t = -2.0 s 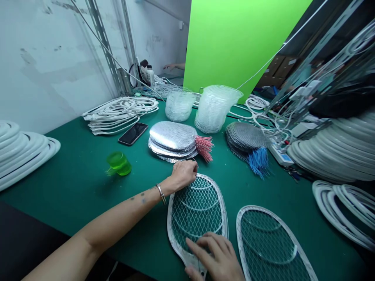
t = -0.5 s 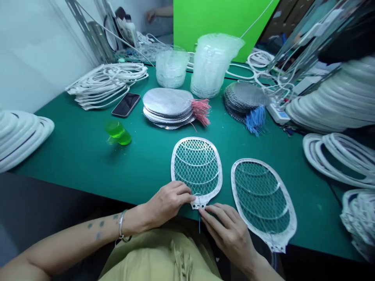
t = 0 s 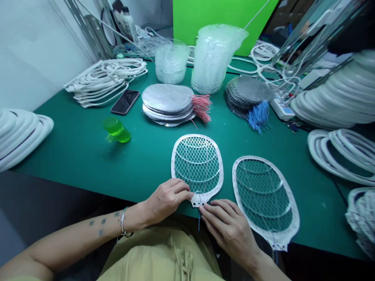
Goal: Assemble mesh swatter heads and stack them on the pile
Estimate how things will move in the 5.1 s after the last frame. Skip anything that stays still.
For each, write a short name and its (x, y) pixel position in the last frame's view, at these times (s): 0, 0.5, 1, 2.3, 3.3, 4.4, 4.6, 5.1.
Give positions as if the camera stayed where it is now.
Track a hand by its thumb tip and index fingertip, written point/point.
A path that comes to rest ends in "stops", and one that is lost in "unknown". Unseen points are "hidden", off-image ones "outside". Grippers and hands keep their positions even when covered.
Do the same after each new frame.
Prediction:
silver mesh sheet with red wire: (168, 97) (168, 97) (168, 97) (166, 94) (165, 93) (196, 170) stops
left hand: (188, 196)/(193, 196) (185, 199)/(195, 196) (178, 185)/(197, 182) unknown
right hand: (207, 215)/(199, 207) (204, 195)/(209, 197) (202, 191)/(204, 181) (188, 97)/(193, 95) (186, 84)/(193, 86) (198, 179)/(199, 179) (199, 178)/(200, 180) (200, 180)/(200, 183)

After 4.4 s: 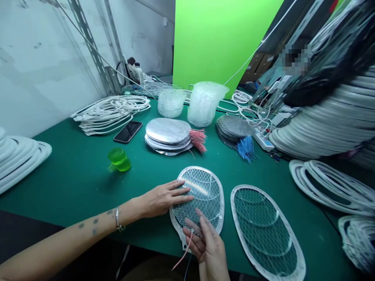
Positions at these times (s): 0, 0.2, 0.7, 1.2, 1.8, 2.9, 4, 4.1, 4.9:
left hand: (172, 200)/(195, 197) (167, 202)/(193, 193) (205, 189)/(209, 174) (208, 187)/(207, 172) (210, 200)/(212, 180) (205, 199)/(210, 181) (188, 276)/(196, 270) stops
right hand: (200, 211)/(199, 211) (201, 211)/(200, 212) (201, 212)/(201, 216) (204, 213)/(202, 217) (203, 215)/(201, 218) (196, 221)/(207, 189) (194, 238)/(189, 200) (194, 238)/(189, 200) (193, 243)/(190, 199)

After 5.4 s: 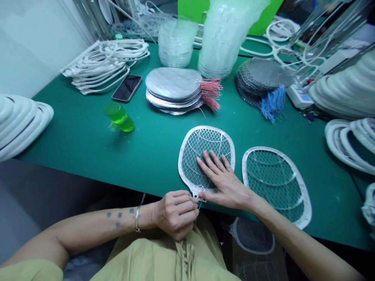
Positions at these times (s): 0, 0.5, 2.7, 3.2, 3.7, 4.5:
white swatter frame half with mesh: (276, 184) (276, 184) hidden (205, 163) (203, 157) (203, 157)

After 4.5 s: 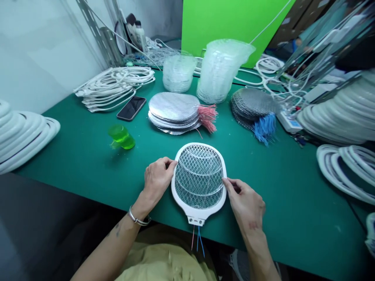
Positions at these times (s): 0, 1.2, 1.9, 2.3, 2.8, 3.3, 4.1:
small green bottle: (121, 137) (121, 137) (121, 137) (121, 137) (121, 137) (121, 137) (137, 146)
left hand: (175, 162)/(174, 166) (175, 167)/(174, 167) (174, 168)/(173, 171) (174, 168)/(173, 166) (185, 203)/(185, 158) (184, 205)/(185, 158) (151, 150)/(141, 129)
right hand: (225, 178)/(226, 183) (225, 187)/(227, 182) (226, 188)/(227, 183) (226, 190)/(229, 180) (206, 212)/(216, 176) (206, 197)/(220, 159) (201, 195)/(214, 157)

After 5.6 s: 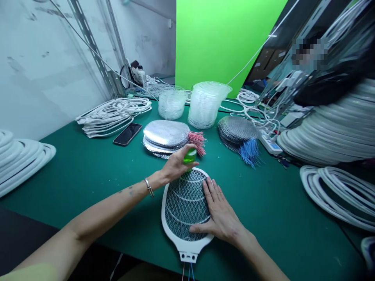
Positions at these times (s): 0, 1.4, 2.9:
small green bottle: (189, 157) (208, 225) (221, 188)
left hand: (202, 165)/(199, 149) (216, 256)/(227, 226) (225, 205)/(235, 185)
right hand: (190, 229)/(204, 181) (208, 205)/(203, 183) (214, 245)/(204, 230)

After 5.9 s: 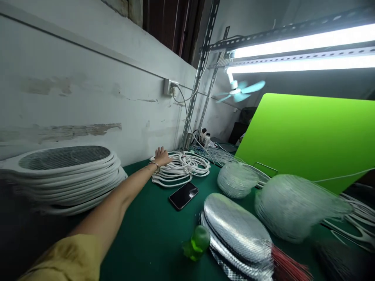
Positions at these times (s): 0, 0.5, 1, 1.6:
empty white swatter frame: hidden (179, 166) (260, 256) hidden
empty white swatter frame: hidden (178, 169) (230, 265) outside
left hand: (173, 158)/(171, 154) (181, 169)/(180, 165) outside outside

